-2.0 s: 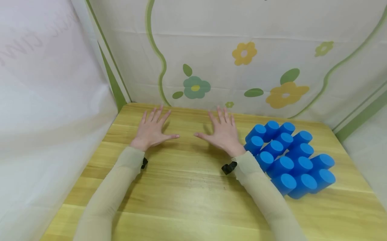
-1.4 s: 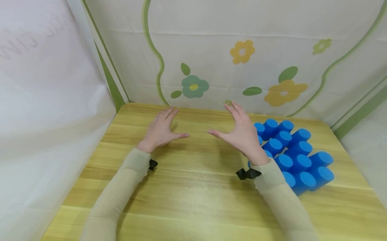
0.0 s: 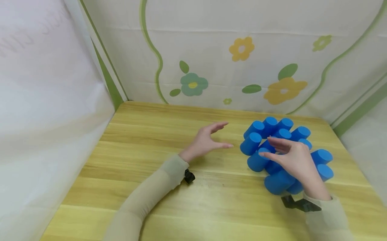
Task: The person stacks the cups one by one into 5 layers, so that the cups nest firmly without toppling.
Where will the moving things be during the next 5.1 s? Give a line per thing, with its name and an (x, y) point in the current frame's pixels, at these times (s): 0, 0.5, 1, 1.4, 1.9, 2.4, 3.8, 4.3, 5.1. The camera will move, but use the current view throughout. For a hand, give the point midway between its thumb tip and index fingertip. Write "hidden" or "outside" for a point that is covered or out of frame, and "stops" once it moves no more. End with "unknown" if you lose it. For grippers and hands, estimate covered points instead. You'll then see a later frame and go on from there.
blue plastic cup: (251, 143) (251, 143) (252, 142) (249, 142) (229, 135) (204, 128) (148, 122) stops
blue plastic cup: (258, 161) (258, 161) (257, 159) (257, 160) (258, 160) (257, 161) (256, 161) (239, 145) (200, 143)
left hand: (232, 134) (248, 136) (256, 138) (254, 137) (232, 129) (204, 122) (144, 116) stops
right hand: (267, 147) (264, 149) (262, 151) (261, 152) (261, 153) (260, 155) (261, 155) (244, 141) (201, 138)

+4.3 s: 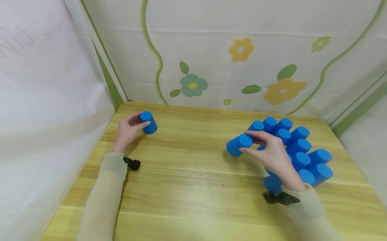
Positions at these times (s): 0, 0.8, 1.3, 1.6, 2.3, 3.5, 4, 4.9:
blue plastic cup: (239, 145) (200, 144) (179, 135) (172, 128) (164, 123) stops
left hand: (144, 117) (144, 117) (144, 117) (144, 117) (144, 117) (144, 117) (143, 117) (163, 108)
right hand: (244, 141) (201, 138) (179, 129) (170, 121) (161, 116) (180, 112) (203, 118) (261, 128)

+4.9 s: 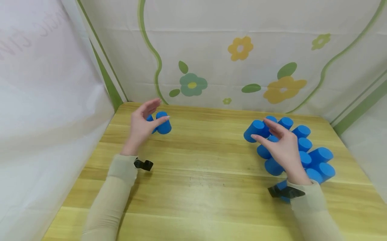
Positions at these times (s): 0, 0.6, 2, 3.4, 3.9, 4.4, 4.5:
blue plastic cup: (254, 131) (254, 131) (255, 131) (225, 124) (205, 117) (187, 112) (183, 111)
left hand: (162, 108) (207, 117) (261, 124) (226, 117) (204, 111) (184, 107) (181, 105)
right hand: (261, 127) (273, 136) (270, 141) (270, 142) unknown

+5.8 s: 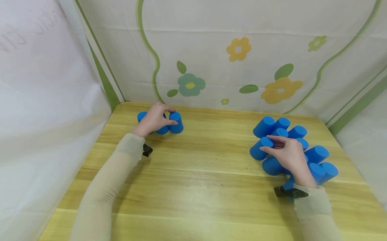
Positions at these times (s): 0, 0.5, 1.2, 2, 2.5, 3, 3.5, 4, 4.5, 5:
blue plastic cup: (261, 149) (243, 138) (206, 130) (191, 124) (190, 123) (194, 126) stops
left hand: (176, 117) (176, 117) (176, 117) (176, 117) (175, 116) (184, 115) (205, 129) (227, 142) (253, 151) (275, 155)
right hand: (266, 142) (249, 134) (209, 124) (189, 118) (190, 118) (212, 120) (247, 125) (290, 125) (327, 133) (329, 148)

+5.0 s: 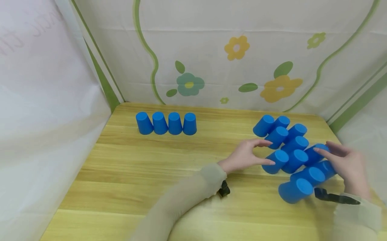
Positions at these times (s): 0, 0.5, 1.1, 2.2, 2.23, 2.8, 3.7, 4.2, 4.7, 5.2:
blue plastic cup: (276, 162) (276, 162) (261, 152) (207, 119) (206, 120) (206, 124) stops
left hand: (275, 154) (283, 159) (267, 149) (209, 116) (209, 117) (207, 120) (216, 116) (266, 149) (297, 178) (300, 186)

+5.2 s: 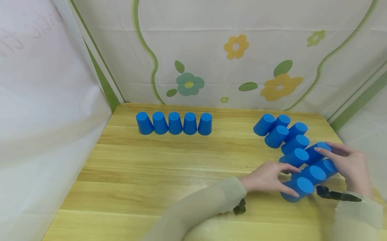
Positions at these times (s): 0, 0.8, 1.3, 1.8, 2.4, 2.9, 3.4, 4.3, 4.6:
blue plastic cup: (297, 189) (292, 182) (269, 159) (234, 144) (193, 133) (155, 109) (146, 108) stops
blue plastic cup: (317, 153) (317, 153) (317, 152) (317, 153) (317, 153) (317, 153) (317, 153) (327, 129) (293, 124)
left hand: (301, 185) (298, 183) (274, 159) (237, 142) (192, 130) (150, 107) (142, 103) stops
right hand: (330, 146) (330, 146) (330, 146) (329, 146) (329, 146) (329, 146) (328, 147) (343, 121) (306, 116)

